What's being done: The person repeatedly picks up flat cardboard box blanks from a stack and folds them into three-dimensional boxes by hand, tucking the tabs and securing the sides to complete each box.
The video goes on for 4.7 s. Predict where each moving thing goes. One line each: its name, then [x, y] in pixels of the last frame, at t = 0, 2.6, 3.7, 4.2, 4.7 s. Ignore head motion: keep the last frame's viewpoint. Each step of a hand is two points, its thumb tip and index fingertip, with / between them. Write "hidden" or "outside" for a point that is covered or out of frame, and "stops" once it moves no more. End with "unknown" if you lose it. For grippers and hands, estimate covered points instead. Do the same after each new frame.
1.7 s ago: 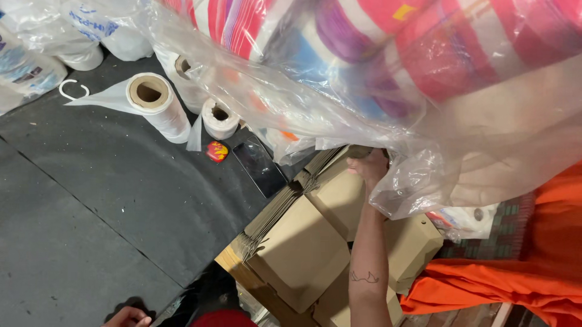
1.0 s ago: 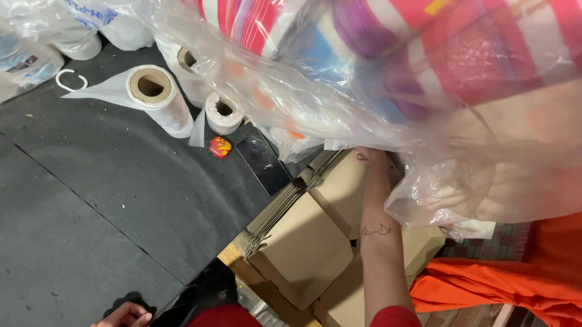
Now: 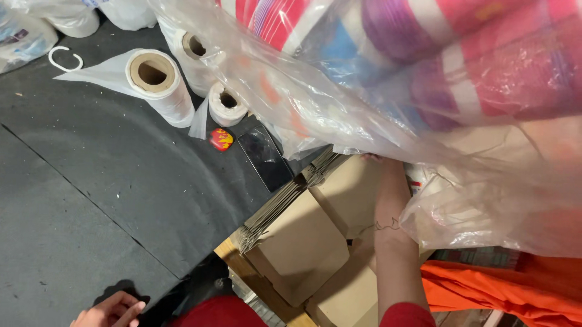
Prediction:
left hand: [145, 303]/[138, 314] outside unknown

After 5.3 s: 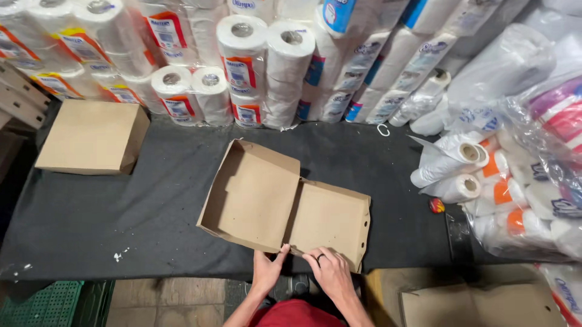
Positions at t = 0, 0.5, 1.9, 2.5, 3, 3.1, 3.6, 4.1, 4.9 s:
brown cardboard clamshell box: [291, 207] [290, 208] [320, 205] [319, 213] [325, 204] [323, 200] [321, 199] [304, 199] [305, 202]
left hand: [287, 247]/[278, 241] [287, 247]/[286, 245] [269, 270]/[264, 251] [247, 234]/[265, 222] [308, 247]/[301, 236] [312, 246]/[304, 238] [306, 241]/[304, 240] [272, 235]/[268, 231] [273, 236]/[271, 237]
right hand: [305, 259]/[310, 259] [303, 255]/[306, 255] [276, 246]/[280, 249] [330, 271]/[321, 274] [327, 274]/[335, 265] [333, 274]/[341, 267] [351, 265]/[352, 264] [337, 248]/[342, 244] [288, 238]/[290, 236]

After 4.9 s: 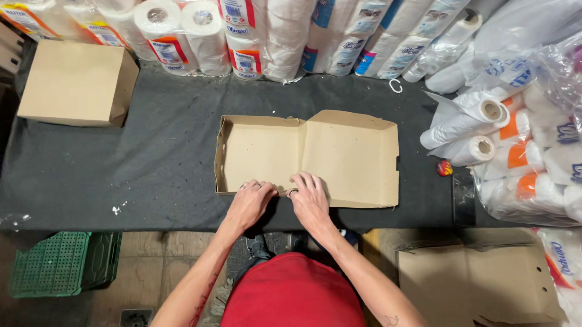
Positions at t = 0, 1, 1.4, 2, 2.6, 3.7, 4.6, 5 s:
brown cardboard clamshell box: [307, 161] [313, 142] [303, 133] [294, 155] [303, 160] [322, 175] [326, 189] [353, 217]
left hand: [274, 194]/[271, 195] [262, 228]/[253, 209] [289, 221]/[296, 199] [249, 193]/[257, 187] [266, 208]/[268, 205] [316, 193]/[313, 171] [281, 210]/[274, 173] [295, 204]/[290, 169]
right hand: [288, 196]/[291, 195] [365, 161]/[370, 186] [333, 163]/[339, 148] [314, 200]/[317, 195] [340, 212]/[342, 206] [365, 247]/[371, 247] [377, 248]/[373, 252] [421, 289]/[410, 298]

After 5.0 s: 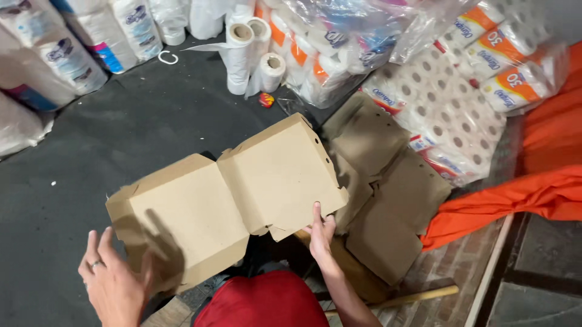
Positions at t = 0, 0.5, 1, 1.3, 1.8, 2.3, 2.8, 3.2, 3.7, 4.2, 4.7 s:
brown cardboard clamshell box: [232, 200] [335, 193] [354, 167] [361, 165] [358, 164] [362, 166] [362, 168] [363, 157] [354, 161] [354, 162] [348, 161]
left hand: [153, 250]/[113, 228] [272, 211]/[271, 196] [325, 187]/[313, 166] [349, 175]/[331, 143] [331, 188]/[326, 161] [350, 194]/[345, 168] [354, 185]/[357, 163] [355, 184]/[358, 162] [361, 195]/[364, 168] [360, 195]/[358, 166] [354, 195]/[352, 167]
right hand: [317, 205]/[318, 216] [397, 198]/[408, 203] [403, 159]/[412, 152] [395, 155]/[393, 161] [396, 155]/[394, 162] [395, 156]/[394, 154] [388, 159]/[392, 154] [344, 130]/[359, 125] [348, 142]/[342, 140] [344, 133]/[357, 135] [335, 137]/[353, 137]

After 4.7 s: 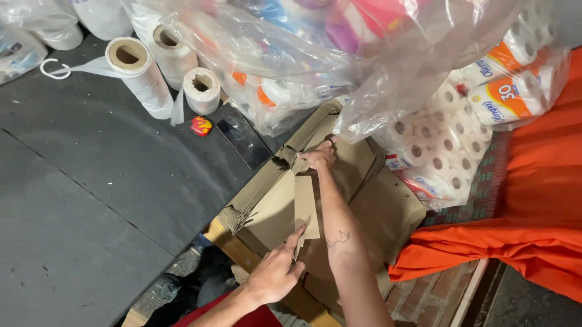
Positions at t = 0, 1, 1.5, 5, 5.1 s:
brown cardboard clamshell box: [307, 195] [320, 205] [314, 204] hidden hidden
left hand: [301, 264]/[302, 222] [259, 230]/[262, 221] [242, 237]/[253, 212] outside outside
right hand: [299, 154]/[321, 154] [295, 175]/[300, 173] [273, 237]/[283, 207] [105, 278]/[100, 278] [79, 293]/[79, 271]

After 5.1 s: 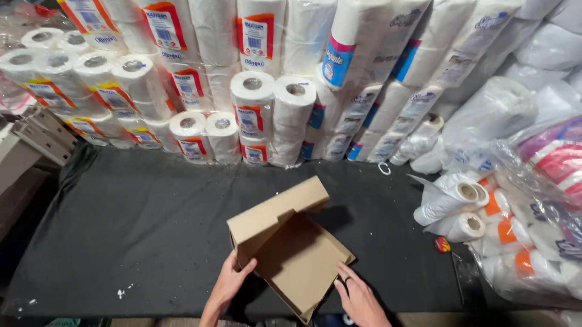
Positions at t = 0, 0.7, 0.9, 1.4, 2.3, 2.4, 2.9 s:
brown cardboard clamshell box: [289, 247] [289, 242] [291, 243] [291, 239] [325, 236] stops
left hand: [258, 262]/[253, 241] [291, 293]/[281, 282] [287, 288]/[287, 295] [281, 283]/[264, 267] [273, 313]/[264, 283] [276, 312]/[265, 282] [243, 284]/[252, 272]
right hand: [335, 283]/[335, 271] [302, 293]/[306, 296] [304, 291]/[307, 295] [314, 292]/[311, 279] [277, 281]/[281, 285] [277, 280]/[281, 285] [297, 299]/[286, 297]

